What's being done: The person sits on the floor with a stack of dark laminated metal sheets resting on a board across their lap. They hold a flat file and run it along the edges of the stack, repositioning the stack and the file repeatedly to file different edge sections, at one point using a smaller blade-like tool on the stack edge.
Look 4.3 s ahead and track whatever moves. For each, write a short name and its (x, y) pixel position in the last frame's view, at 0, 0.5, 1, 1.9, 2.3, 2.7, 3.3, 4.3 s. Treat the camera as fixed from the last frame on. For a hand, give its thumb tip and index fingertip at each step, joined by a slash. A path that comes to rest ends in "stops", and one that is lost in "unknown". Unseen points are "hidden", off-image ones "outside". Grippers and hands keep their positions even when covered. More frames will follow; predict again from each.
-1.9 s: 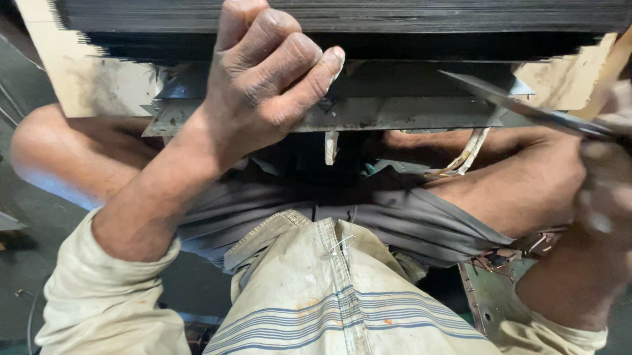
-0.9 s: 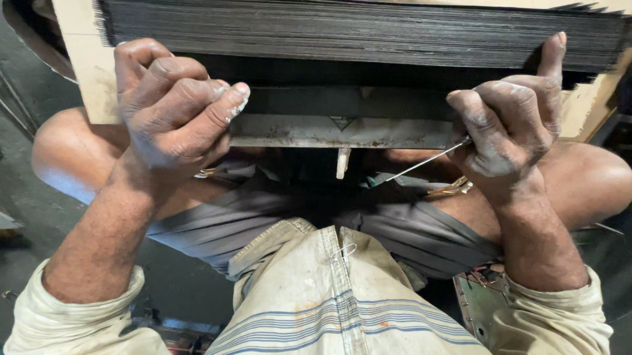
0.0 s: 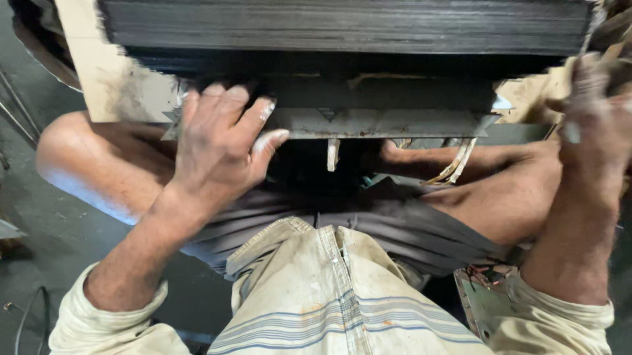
pointed steel knife blade: (587, 41) hidden hidden (555, 42) stops
thin grey notched metal strip: (336, 97) (344, 103) (343, 120) (427, 75) (412, 110) (404, 112) (429, 103) (500, 61)
left hand: (284, 138)/(271, 104) (260, 104)/(268, 88) (259, 138)/(266, 114) (460, 93)/(484, 77) (450, 113)/(457, 107) (434, 123)/(440, 121) (439, 119)/(446, 108) (479, 76)/(519, 52)
right hand: (587, 66)/(593, 60) (547, 100)/(562, 76) (466, 111)/(459, 105) (517, 105)/(569, 86) (497, 96)/(539, 78) (500, 92)/(536, 78) (503, 95)/(537, 80) (511, 97)/(544, 75)

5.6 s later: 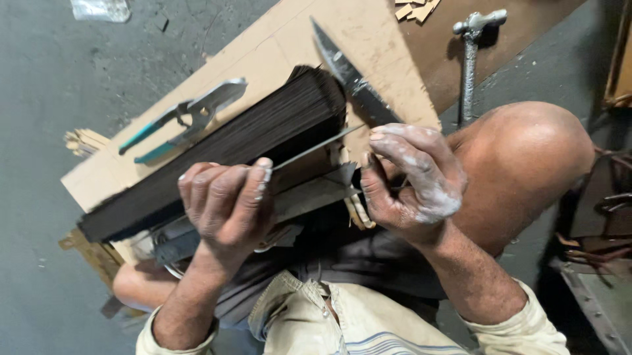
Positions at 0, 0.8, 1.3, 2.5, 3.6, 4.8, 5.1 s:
thin grey notched metal strip: (269, 170) (218, 196) (214, 194) (196, 199) hidden hidden hidden
left hand: (256, 175)/(265, 162) (173, 217)/(168, 230) (181, 216)/(169, 224) (139, 239)/(125, 243) (144, 263)/(117, 264) (196, 281)/(182, 284) (193, 280)/(181, 282)
right hand: (369, 150)/(376, 138) (328, 153)/(316, 158) (326, 153)/(313, 156) (315, 153)/(300, 158) (263, 214)/(249, 203) (241, 253)/(219, 264) (238, 252)/(216, 259)

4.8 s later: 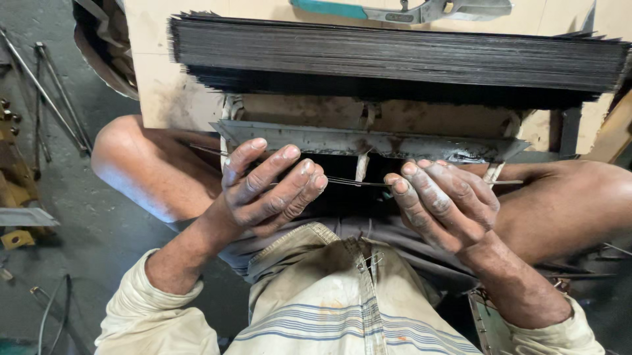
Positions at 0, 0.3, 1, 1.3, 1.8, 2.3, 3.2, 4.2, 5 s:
thin grey notched metal strip: (355, 181) (354, 176) (349, 166) (354, 154) (361, 148) (321, 119) (256, 71) (264, 70) (267, 75)
thin grey notched metal strip: (355, 185) (354, 183) (350, 176) (353, 167) (366, 167) (346, 171) stops
left hand: (312, 183)/(322, 179) (308, 181)/(321, 177) (310, 159)/(315, 171) (301, 158)/(312, 152) (313, 179)/(328, 136) (217, 133)/(203, 117) (228, 141)/(136, 68) (229, 141)/(175, 92) (225, 133)/(180, 87)
right hand: (401, 176)/(395, 175) (398, 174)/(395, 170) (391, 168)/(389, 164) (390, 165)/(388, 149) (389, 174)/(394, 145) (398, 115)/(381, 107) (259, 84)/(242, 70) (241, 74)/(220, 65) (232, 75)/(218, 73)

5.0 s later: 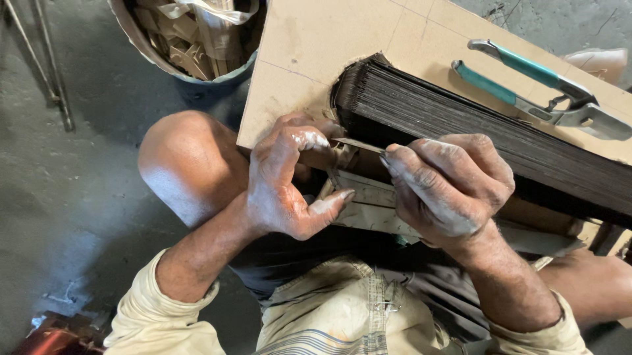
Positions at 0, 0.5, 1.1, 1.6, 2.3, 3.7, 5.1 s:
thin grey notched metal strip: (449, 172) (449, 172) (456, 190) (456, 183) (459, 182) (475, 189) hidden
thin grey notched metal strip: (393, 221) (393, 221) (393, 221) (393, 221) (393, 221) (393, 221) (415, 193)
left hand: (343, 192)/(324, 141) (342, 154)/(306, 116) (327, 153)/(298, 130) (323, 153)/(289, 131) (335, 154)/(290, 126) (318, 141)/(294, 119) (418, 214)/(456, 199)
right hand: (390, 147)/(393, 150) (390, 162)/(385, 147) (523, 217)/(539, 221) (524, 211)/(537, 214) (530, 220)/(526, 211) (558, 228)/(557, 224) (594, 285)/(602, 281)

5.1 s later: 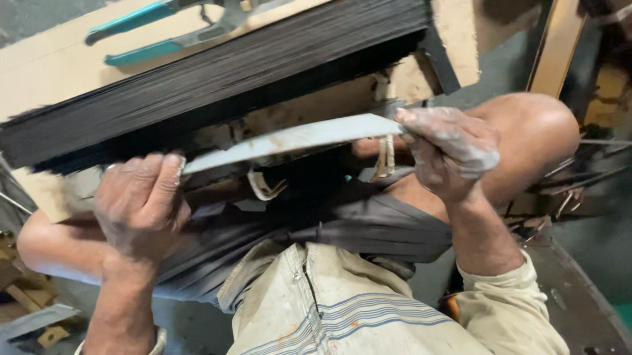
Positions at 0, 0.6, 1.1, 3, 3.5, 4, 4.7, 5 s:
thin grey notched metal strip: (259, 147) (298, 104) (332, 85) hidden hidden hidden hidden hidden
left hand: (179, 179)/(180, 149) (356, 93)/(380, 78) (354, 92)/(379, 75) (192, 163)/(199, 165) (193, 156)/(198, 153) unknown
right hand: (409, 125)/(409, 115) (418, 92)/(430, 75) (412, 96)/(416, 60) unknown

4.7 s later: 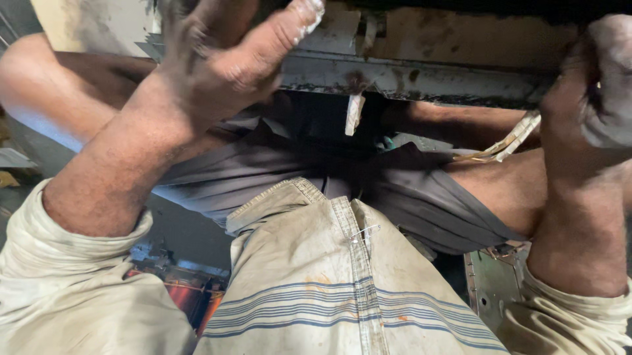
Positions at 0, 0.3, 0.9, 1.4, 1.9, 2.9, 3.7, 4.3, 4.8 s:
thin grey notched metal strip: hidden hidden (357, 77) (350, 68) (346, 71) (323, 205) (259, 57) outside outside
left hand: (257, 39)/(304, 16) (220, 48)/(264, 9) (311, 119)/(311, 64) (303, 88)/(301, 47) (301, 91)/(302, 50) (313, 215)/(315, 169) (102, 75)/(71, 53) (92, 55)/outside (152, 72)/outside
right hand: (595, 68)/(577, 53) (588, 71)/(581, 58) (411, 118)/(435, 85) (394, 99)/(408, 64) (382, 87)/(396, 49) (353, 202)/(353, 177) (361, 53)/(345, 42) outside outside

